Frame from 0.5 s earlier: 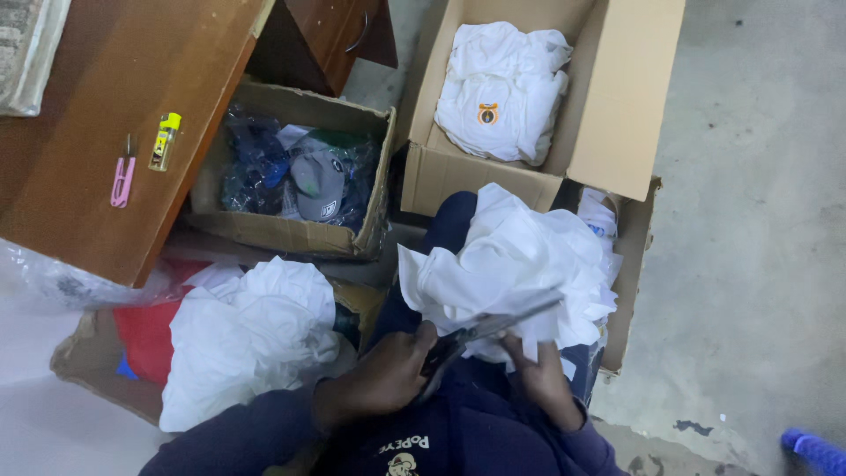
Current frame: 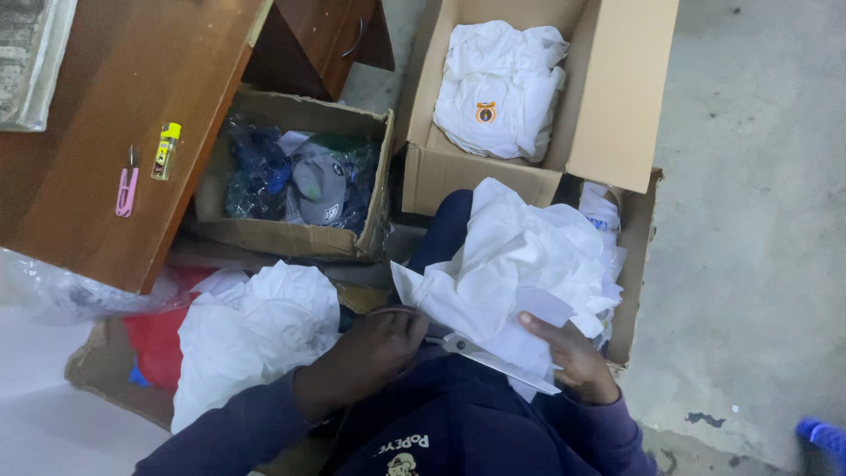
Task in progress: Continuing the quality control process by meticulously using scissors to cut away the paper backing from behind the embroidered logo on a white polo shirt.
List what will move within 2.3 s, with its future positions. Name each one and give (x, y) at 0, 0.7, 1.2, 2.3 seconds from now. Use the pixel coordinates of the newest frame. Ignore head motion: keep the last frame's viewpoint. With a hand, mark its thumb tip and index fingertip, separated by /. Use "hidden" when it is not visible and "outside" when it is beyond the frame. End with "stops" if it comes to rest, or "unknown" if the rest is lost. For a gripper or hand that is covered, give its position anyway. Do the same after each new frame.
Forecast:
left hand: (402, 354)/(417, 334) (406, 390)/(404, 371) (417, 389)/(413, 365) (434, 372)/(425, 350)
right hand: (553, 327)/(519, 324) (521, 356)/(528, 336) (505, 361)/(510, 341) (528, 323)/(534, 306)

